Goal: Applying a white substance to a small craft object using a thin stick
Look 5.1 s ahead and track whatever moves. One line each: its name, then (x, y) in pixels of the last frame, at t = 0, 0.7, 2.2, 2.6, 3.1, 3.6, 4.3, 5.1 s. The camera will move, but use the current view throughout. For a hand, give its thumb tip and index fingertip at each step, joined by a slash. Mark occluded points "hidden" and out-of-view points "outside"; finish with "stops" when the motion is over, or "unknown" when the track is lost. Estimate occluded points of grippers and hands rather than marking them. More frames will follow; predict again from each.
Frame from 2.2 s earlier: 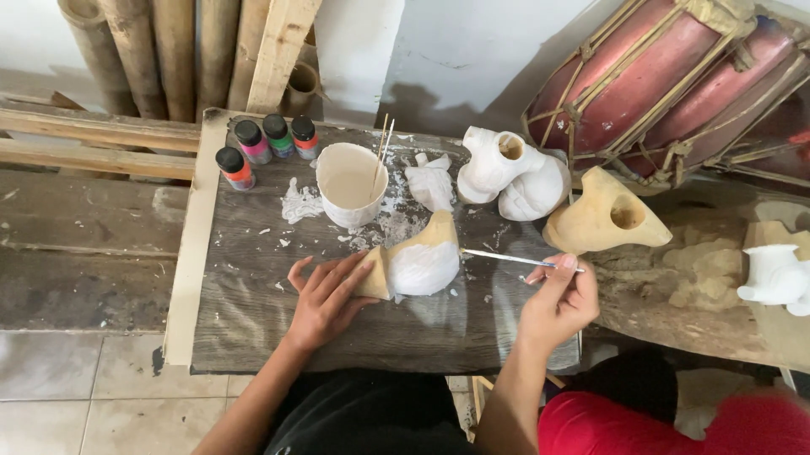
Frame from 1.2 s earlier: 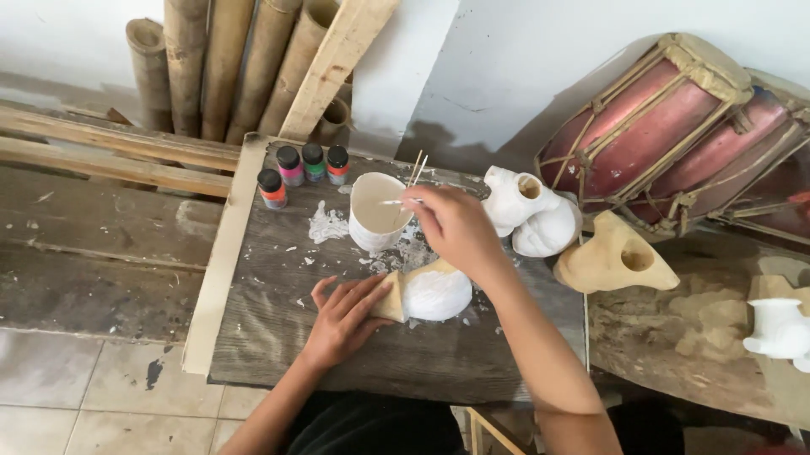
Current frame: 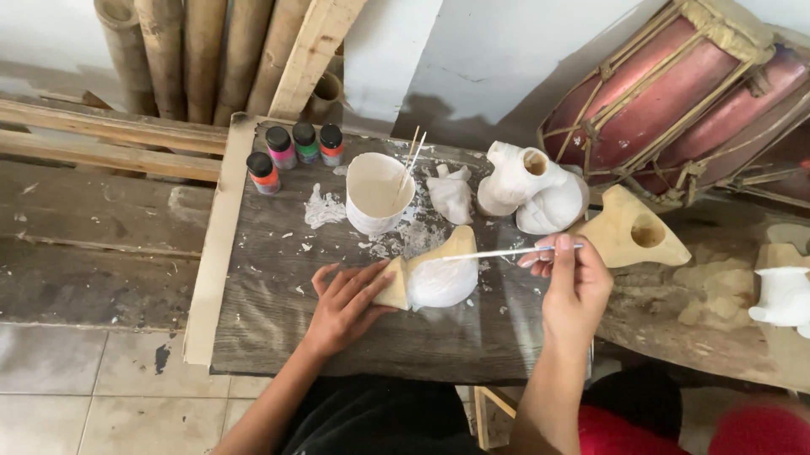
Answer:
thin white applicator stick: (506, 252) (512, 279) (503, 282) (498, 279) (496, 283) (485, 280) (496, 266) (499, 268)
left hand: (395, 306)/(392, 275) (398, 308)/(396, 278) (405, 311)/(404, 281) stops
right hand: (564, 236)/(536, 248) (557, 270)/(532, 280) (550, 270)/(522, 280) (543, 267)/(519, 277) (538, 269)/(515, 282) (528, 265)/(505, 280) (540, 254)/(516, 266) (542, 255)/(518, 269)

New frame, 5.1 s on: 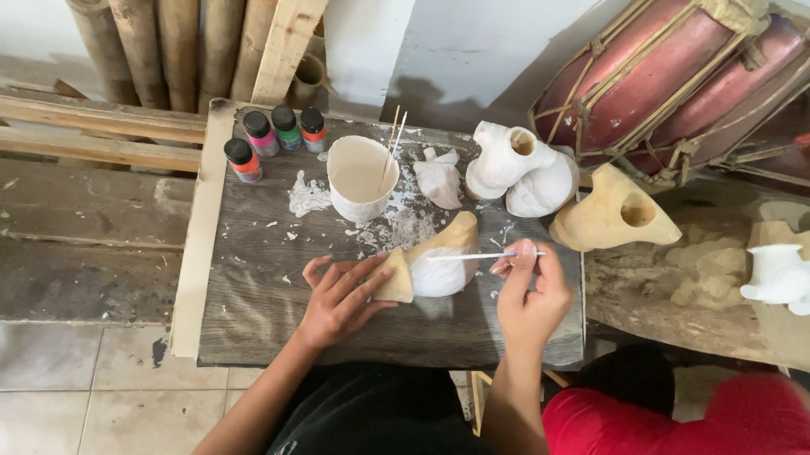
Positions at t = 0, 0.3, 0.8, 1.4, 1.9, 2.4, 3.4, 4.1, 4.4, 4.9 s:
thin white applicator stick: (486, 255) (492, 257) (501, 262) (508, 265) (515, 262) (499, 269) (517, 241) (521, 251) (521, 253) (521, 240)
left hand: (393, 300)/(391, 272) (393, 300)/(390, 272) (391, 299)/(388, 271) (389, 298)/(386, 269) (386, 297)/(381, 267) (384, 297)/(378, 265) (380, 291)/(372, 257) stops
right hand: (529, 241)/(506, 255) (536, 243)/(512, 257) (546, 250)/(518, 263) (552, 256)/(525, 266) (564, 254)/(537, 263) (545, 256)/(519, 267) (569, 232)/(541, 242) (569, 237)/(540, 251) (568, 237)/(540, 251) (570, 227)/(541, 239)

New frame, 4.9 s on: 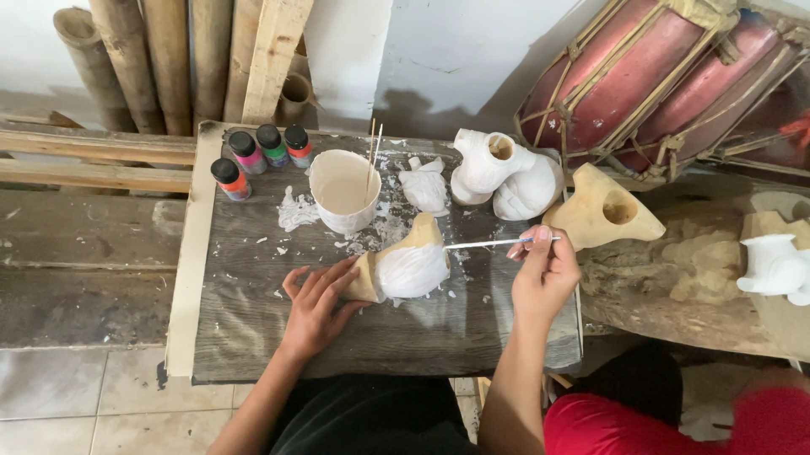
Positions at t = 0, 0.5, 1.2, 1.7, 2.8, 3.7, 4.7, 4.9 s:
partly white-coated wooden torso carving: (404, 267) (404, 266) (400, 263) (397, 253) (390, 258) (395, 252) (400, 257) (400, 257)
thin white applicator stick: (501, 243) (499, 236) (521, 253) (516, 255) hidden (396, 181) (471, 206) (468, 215)
left hand: (367, 301)/(358, 269) (368, 300)/(357, 268) (365, 300)/(352, 264) (366, 297)/(348, 257) (364, 294)/(348, 254) (367, 296)/(347, 249) (370, 302)/(353, 256) (370, 301)/(353, 255)
right hand: (547, 227)/(520, 241) (546, 224)/(520, 235) (576, 245)/(546, 253) (571, 247)/(542, 254) (350, 188)/(348, 187) (431, 161)/(414, 167) (510, 194)/(490, 203) (508, 198)/(488, 209)

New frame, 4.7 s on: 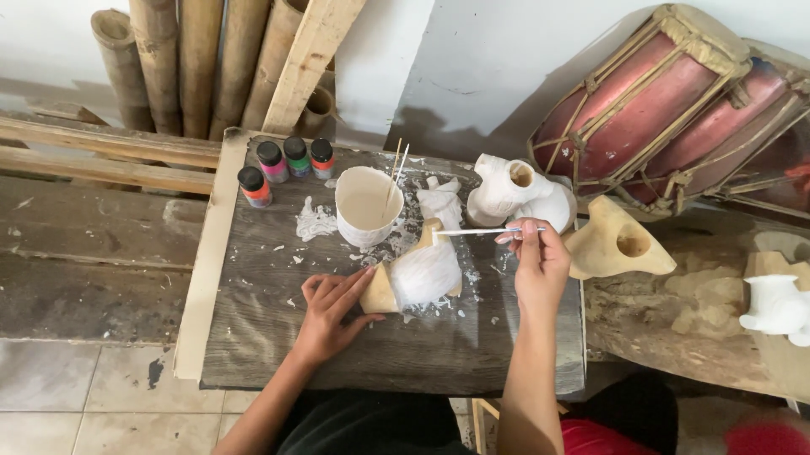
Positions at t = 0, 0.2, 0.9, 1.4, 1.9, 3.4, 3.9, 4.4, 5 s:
thin white applicator stick: (490, 230) (487, 238) (477, 237) (480, 232) (489, 237) (498, 225) (501, 231) (505, 234) (507, 240)
right hand: (529, 221)/(509, 228) (527, 225)/(507, 233) (515, 223)/(495, 230) (514, 222)/(493, 230) (529, 223)/(508, 231) (539, 219)/(518, 224) (539, 221)/(519, 230) (545, 224)/(523, 232) (547, 225)/(525, 236)

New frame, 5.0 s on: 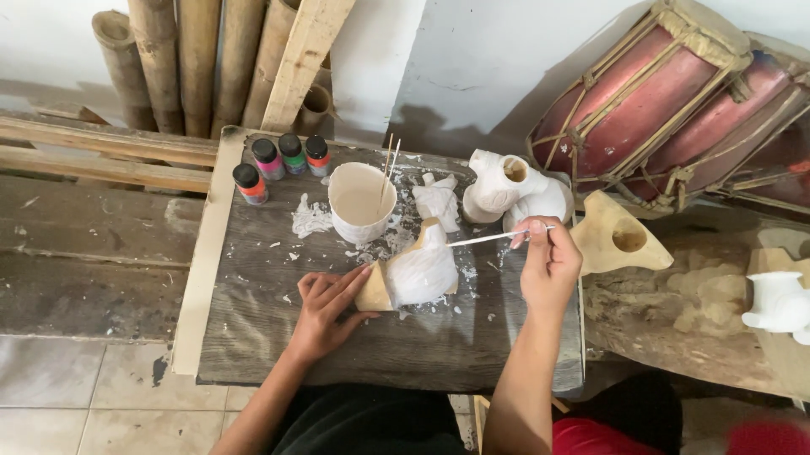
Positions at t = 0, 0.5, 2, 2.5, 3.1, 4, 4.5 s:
thin white applicator stick: (500, 236) (495, 235) (466, 227) (467, 232) (489, 232) (494, 246) (494, 253)
right hand: (541, 220)/(518, 232) (539, 222)/(516, 233) (495, 218)/(476, 228) (494, 222)/(476, 231) (528, 225)/(505, 234) (535, 240)/(513, 246) (534, 246)/(509, 254)

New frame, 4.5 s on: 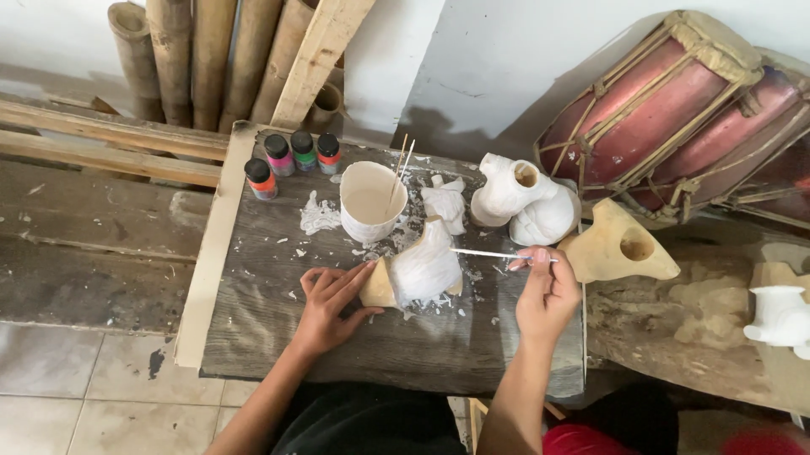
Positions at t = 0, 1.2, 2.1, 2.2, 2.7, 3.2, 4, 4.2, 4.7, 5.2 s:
thin white applicator stick: (504, 255) (484, 224) (474, 241) (473, 244) (465, 243) (469, 230) (495, 237) (494, 233) (497, 237) (493, 228)
right hand: (545, 250)/(519, 257) (522, 220)/(501, 227) (502, 228)/(483, 240) (500, 232)/(481, 244) (492, 231)/(475, 243) (493, 226)/(474, 234) (530, 224)/(508, 237) stops

